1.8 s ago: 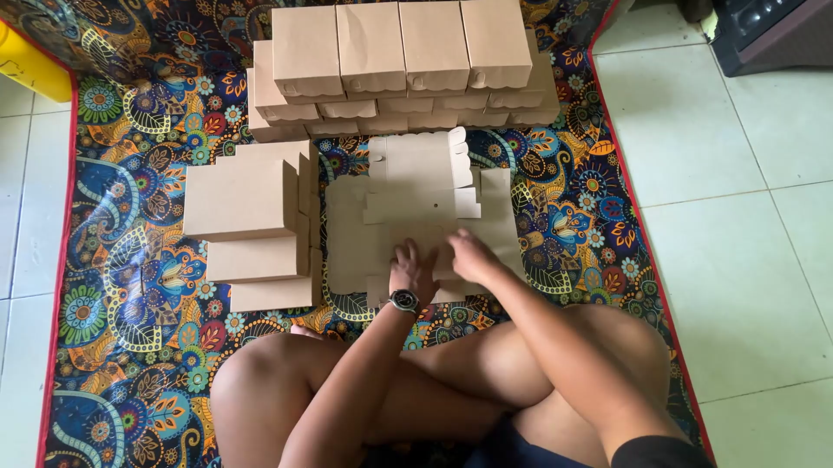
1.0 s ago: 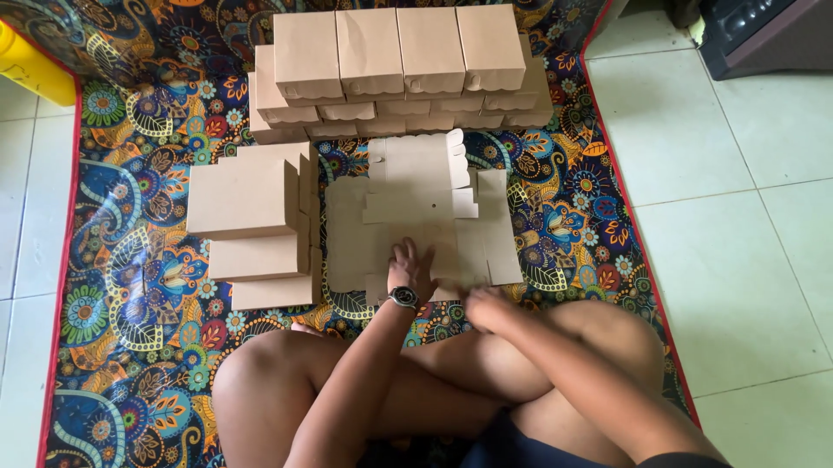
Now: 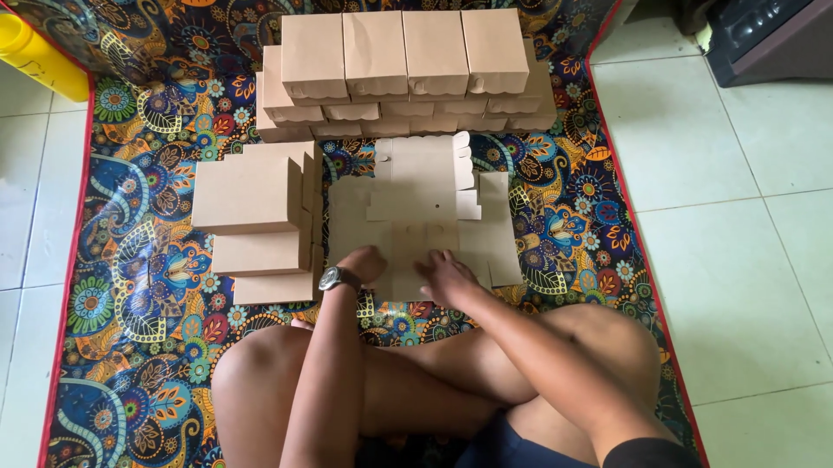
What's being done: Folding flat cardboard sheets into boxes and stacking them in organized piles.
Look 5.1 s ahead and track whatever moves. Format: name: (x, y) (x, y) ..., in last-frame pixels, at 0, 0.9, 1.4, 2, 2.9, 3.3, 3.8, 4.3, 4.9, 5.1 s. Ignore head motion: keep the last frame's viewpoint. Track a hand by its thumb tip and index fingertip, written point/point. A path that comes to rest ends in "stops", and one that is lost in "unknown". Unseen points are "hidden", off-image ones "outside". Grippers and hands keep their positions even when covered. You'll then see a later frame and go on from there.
brown die-cut cardboard box blank: (420, 214) (420, 217) (419, 217) (423, 221) (425, 237) (424, 238) (425, 238) (427, 245) (426, 263) (428, 263)
left hand: (370, 266)/(369, 275) (397, 272)/(394, 249) (411, 306)/(400, 294) (406, 228)/(402, 249) (424, 246)/(402, 247) (420, 241)/(401, 247) (402, 252)/(402, 253) (372, 233)/(381, 243) (403, 244)/(400, 245) (406, 241)/(402, 240)
right hand: (421, 288)/(416, 268) (418, 293)/(420, 266) (420, 284)/(417, 266) (448, 240)/(461, 237) (428, 231)/(438, 238) (430, 231)/(442, 237) (446, 248)/(456, 233) (466, 250)/(464, 243) (449, 249)/(449, 232) (457, 249)/(447, 233)

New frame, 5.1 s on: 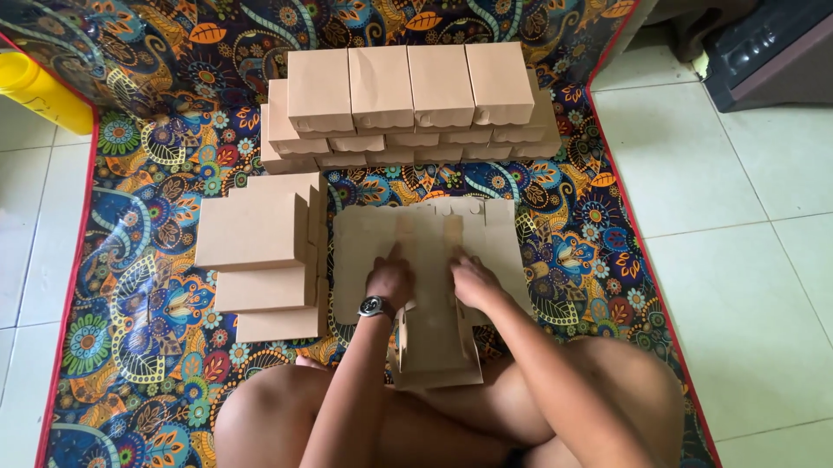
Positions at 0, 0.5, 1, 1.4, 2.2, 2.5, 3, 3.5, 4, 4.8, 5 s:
left hand: (409, 274)/(405, 273) (394, 262)/(403, 244) (396, 266)/(403, 241) (395, 253)/(398, 224) (379, 245)/(385, 234) (379, 251)/(379, 237) (393, 254)/(392, 245) (390, 234)/(386, 208) (457, 293)/(413, 250) (450, 330)/(430, 289) (448, 336)/(428, 308)
right hand: (461, 282)/(450, 266) (469, 267)/(447, 239) (455, 254)/(450, 230) (462, 241)/(462, 222) (467, 232)/(465, 225) (452, 234)/(458, 228) (459, 245)/(456, 239) (468, 233)/(465, 226) (477, 239)/(476, 236) (444, 296)/(433, 264) (412, 307)/(413, 276)

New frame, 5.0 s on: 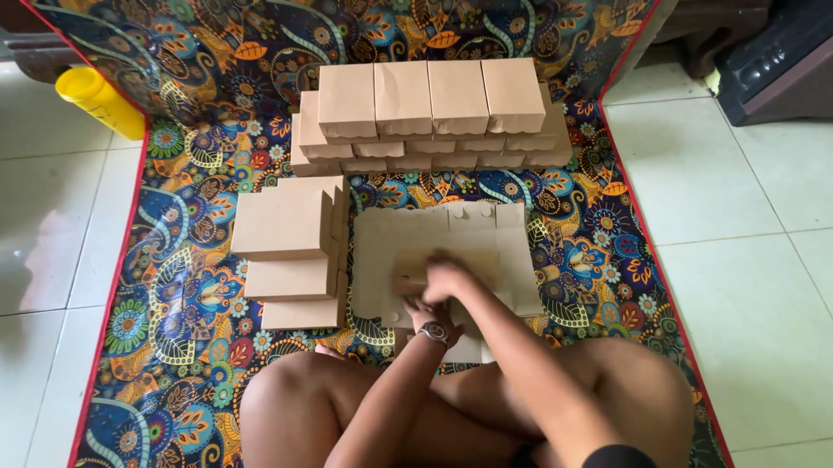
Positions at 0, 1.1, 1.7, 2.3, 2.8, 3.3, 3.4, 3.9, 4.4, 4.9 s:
brown die-cut cardboard box blank: (442, 286) (446, 273) (450, 261) (450, 263) (451, 261) (444, 267) (442, 264) (441, 242) (440, 237) (440, 244)
left hand: (464, 329)/(445, 302) (468, 314)/(455, 278) (469, 319)/(458, 285) (470, 318)/(461, 293) (466, 318)/(462, 287) (454, 310)/(453, 292) (452, 314)/(453, 298) (435, 308)/(445, 291) (432, 287)/(433, 285) (428, 287)/(433, 271)
right hand: (430, 299)/(432, 271) (487, 220)/(478, 214) (452, 291)/(465, 275) (422, 247)/(431, 227) (462, 235)/(481, 227) (465, 299)/(454, 255) (468, 254)/(467, 223) (481, 315)/(474, 289) (475, 289)/(463, 277) (482, 297)/(459, 265)

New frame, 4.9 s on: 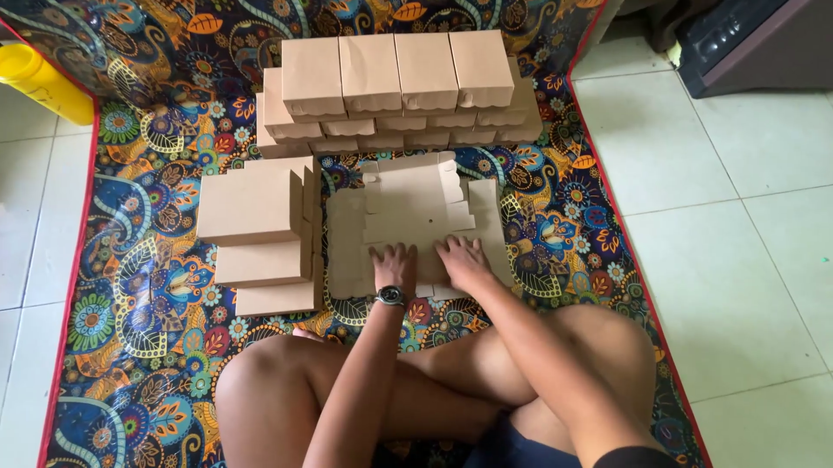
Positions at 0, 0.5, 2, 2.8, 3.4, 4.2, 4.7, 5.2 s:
brown die-cut cardboard box blank: (416, 224) (416, 225) (418, 217) (425, 231) (430, 235) (429, 233) (426, 222) (415, 216)
left hand: (406, 267)/(411, 251) (408, 269)/(411, 263) (401, 267)/(399, 257) (394, 256)/(397, 232) (416, 275)/(415, 218) (421, 278)/(399, 212) (356, 207)/(319, 199) (371, 234)/(373, 245)
right hand: (460, 274)/(436, 243) (440, 285)/(433, 238) (451, 260)/(436, 246) (452, 239)/(449, 238) (455, 265)/(444, 215) (440, 273)/(439, 241) (452, 223)/(454, 225) (452, 261)/(431, 254)

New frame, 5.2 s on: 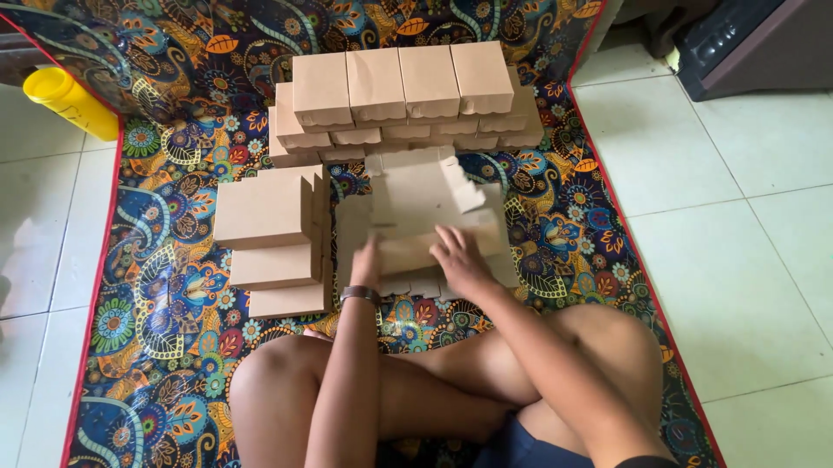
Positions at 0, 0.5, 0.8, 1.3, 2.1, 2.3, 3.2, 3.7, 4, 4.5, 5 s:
brown die-cut cardboard box blank: (423, 217) (432, 222) (434, 223) (444, 220) (442, 220) (441, 220) (421, 217) (408, 216) (407, 216) (409, 219) (412, 223)
left hand: (381, 235)/(383, 246) (407, 245)/(404, 250) (392, 258)/(385, 247) (422, 267)/(414, 259) (425, 264)/(410, 255) (426, 264)/(412, 256) (379, 256)/(372, 238) (437, 256)/(435, 250) (425, 247)/(430, 245) (426, 254)/(434, 242) (415, 249)/(408, 233)
right hand: (459, 260)/(438, 253) (429, 259)/(417, 254) (419, 279)/(421, 278) (434, 261)/(434, 265) (433, 264)/(430, 260) (430, 265)/(428, 259) (471, 257)/(482, 242) (462, 248)/(462, 240) (438, 250)/(444, 240) (437, 253)/(437, 243) (442, 261)/(450, 242)

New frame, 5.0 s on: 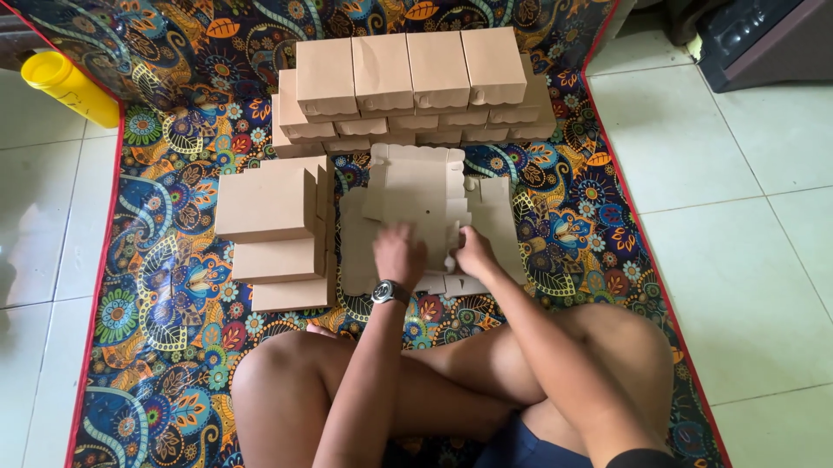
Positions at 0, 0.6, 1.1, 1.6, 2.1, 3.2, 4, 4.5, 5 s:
brown die-cut cardboard box blank: (416, 214) (434, 209) (454, 205) (456, 214) (462, 218) (431, 205) (417, 208) (422, 208) (414, 209)
left hand: (420, 242)/(413, 226) (462, 250)/(431, 201) (430, 222)/(427, 230) (423, 226)/(419, 232) (440, 233)/(425, 233) (427, 215)/(418, 226) (423, 224)/(422, 214) (434, 235)/(435, 220) (434, 235)/(432, 218)
right hand: (448, 253)/(456, 234) (446, 197)/(455, 188) (443, 217)/(439, 214) (435, 234)/(433, 232) (442, 234)/(434, 229) (441, 225)/(460, 213) (448, 225)/(455, 230) (452, 225)/(458, 228) (457, 222)/(461, 228)

